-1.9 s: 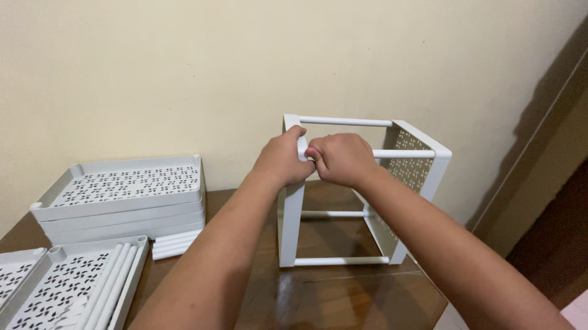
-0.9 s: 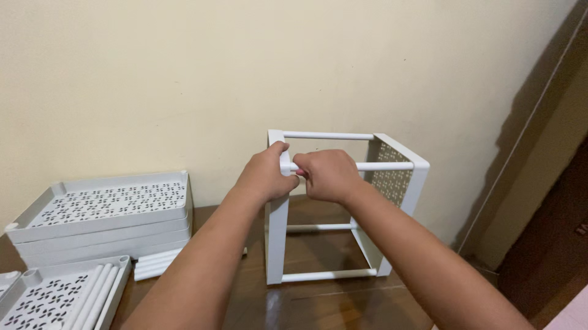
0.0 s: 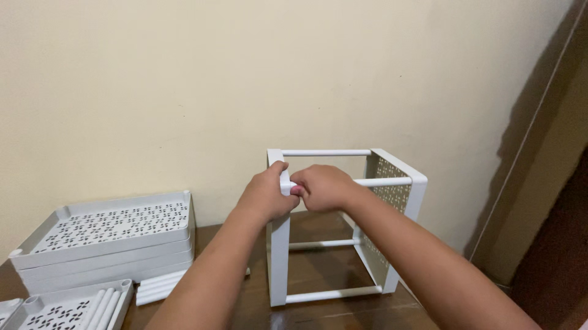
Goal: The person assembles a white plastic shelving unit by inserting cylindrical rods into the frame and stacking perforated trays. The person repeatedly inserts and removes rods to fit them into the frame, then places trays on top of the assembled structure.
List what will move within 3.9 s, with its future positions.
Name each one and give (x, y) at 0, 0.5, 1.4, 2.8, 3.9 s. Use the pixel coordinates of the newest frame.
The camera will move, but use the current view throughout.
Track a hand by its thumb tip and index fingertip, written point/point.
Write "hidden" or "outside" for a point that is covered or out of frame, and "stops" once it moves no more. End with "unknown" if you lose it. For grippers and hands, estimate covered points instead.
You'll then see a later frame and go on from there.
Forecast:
white plastic shelf frame (two perforated trays joined by rods): (338, 225) (342, 224) (338, 220) (333, 208) (332, 209)
left hand: (298, 196)/(284, 164) (298, 197)/(286, 165) (297, 196)/(284, 162) (286, 270)/(272, 263) (286, 253)/(265, 236)
right hand: (299, 191)/(304, 195) (297, 189)/(304, 188) (293, 188)/(305, 192) (281, 185)/(290, 187) (283, 185)/(287, 185)

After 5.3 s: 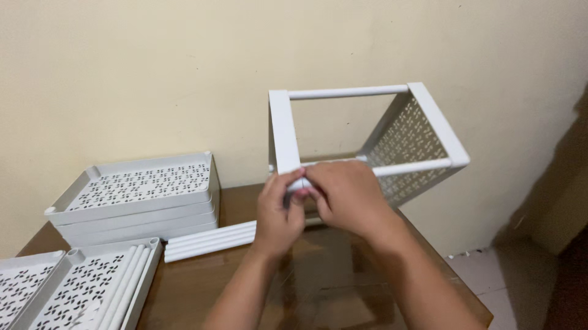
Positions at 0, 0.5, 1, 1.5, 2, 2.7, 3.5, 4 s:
white plastic shelf frame (two perforated trays joined by rods): (356, 151) (347, 175) (342, 185) (339, 192) (333, 193) (333, 198) stops
left hand: (302, 186)/(303, 169) (302, 239)/(280, 210) (292, 258)/(279, 237) (287, 263)/(271, 237) (281, 227)/(265, 202) (281, 225)/(277, 195) stops
right hand: (311, 190)/(307, 187) (304, 237)/(306, 231) (294, 261)/(296, 252) (293, 267)/(290, 258) (305, 227)/(306, 215) (284, 220)/(288, 217) (281, 222)/(285, 217) (282, 218)/(295, 223)

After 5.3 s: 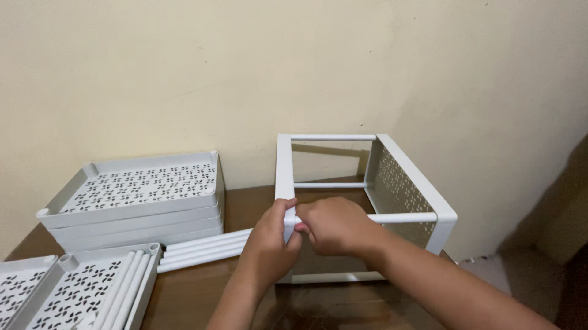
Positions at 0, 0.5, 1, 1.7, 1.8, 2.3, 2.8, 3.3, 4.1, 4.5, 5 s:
white plastic shelf frame (two perforated trays joined by rods): (355, 207) (352, 206) (352, 210) (354, 209) (355, 209) (357, 209) (356, 207) (357, 208) (356, 210) (374, 213) (394, 192)
left hand: (299, 226)/(292, 200) (294, 231)/(291, 202) (294, 231)/(289, 201) (289, 230)/(286, 200) (290, 230)/(287, 200) (289, 230)/(284, 192) (287, 228)/(282, 194) (288, 231)/(284, 196) (287, 180)/(267, 182) (306, 200)/(289, 193) (325, 220)/(305, 205)
right hand: (300, 229)/(311, 227) (297, 227)/(305, 219) (289, 222)/(299, 230) (285, 233)/(297, 235) (287, 233)/(298, 236) (288, 235)/(295, 236) (289, 233)/(296, 235) (289, 233)/(293, 233) (294, 213)/(311, 213) (325, 188)/(323, 190) (350, 178)/(349, 175)

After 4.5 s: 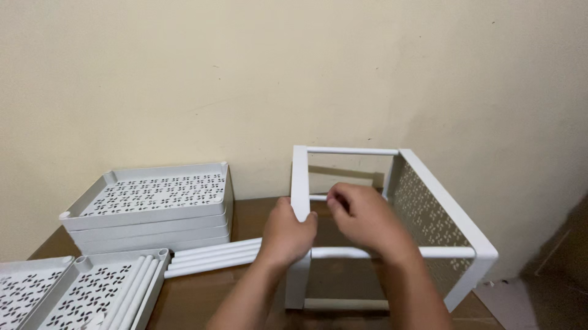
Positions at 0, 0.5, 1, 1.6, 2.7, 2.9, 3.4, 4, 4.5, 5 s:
white plastic shelf frame (two perforated trays joined by rods): (379, 227) (398, 207) (403, 204) (407, 212) (403, 211) (398, 218) (399, 216) (395, 215) (393, 213) (389, 213)
left hand: (312, 213)/(295, 206) (330, 234)/(311, 218) (326, 243)/(308, 228) (324, 242)/(308, 229) (326, 150)/(320, 150) (325, 136)/(306, 132) (321, 138)/(303, 126) stops
right hand: (330, 202)/(328, 204) (355, 193)/(354, 189) (373, 178)/(373, 159) (348, 174)/(375, 130) (349, 186)/(357, 161) (341, 179)/(353, 179) (334, 165)/(339, 189) (333, 168)/(345, 181) (344, 177)/(349, 177) (327, 167)/(333, 173)

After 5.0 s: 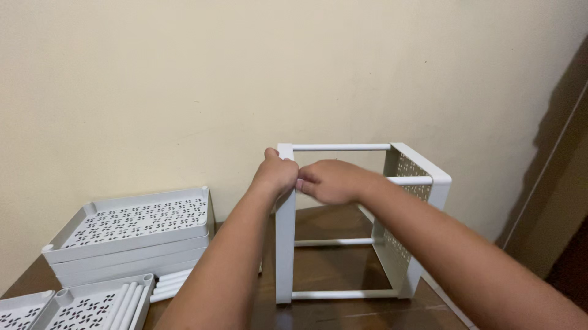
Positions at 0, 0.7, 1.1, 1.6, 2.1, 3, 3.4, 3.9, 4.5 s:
right hand: (296, 185)/(302, 190) (306, 183)/(315, 194) (300, 184)/(315, 186) (294, 171)/(309, 193) (300, 177)/(309, 187) (298, 178)/(306, 192) (299, 182)/(308, 186) (295, 182)/(299, 190) (297, 187)/(306, 188)

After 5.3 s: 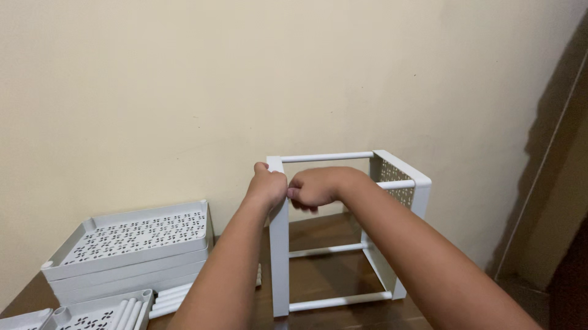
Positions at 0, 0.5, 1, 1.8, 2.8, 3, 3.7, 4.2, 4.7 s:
white plastic shelf frame (two perforated trays joined by rods): (342, 231) (340, 231) (340, 230) (340, 231) (339, 216) (342, 206) (336, 210) (338, 234) (339, 234)
left hand: (275, 175)/(262, 165) (274, 178)/(264, 164) (273, 175)/(261, 165) (273, 174)/(260, 165) (283, 175)/(271, 180) (288, 185)/(274, 185) (292, 232)/(280, 224) (294, 287)/(286, 276) (290, 307)/(287, 303)
right hand: (290, 193)/(299, 205) (296, 198)/(302, 198) (293, 199)/(299, 197) (290, 205)/(295, 204) (295, 212)/(298, 209) (300, 223)/(299, 218) (307, 271)/(302, 264) (303, 312)/(302, 300) (301, 315)/(299, 305)

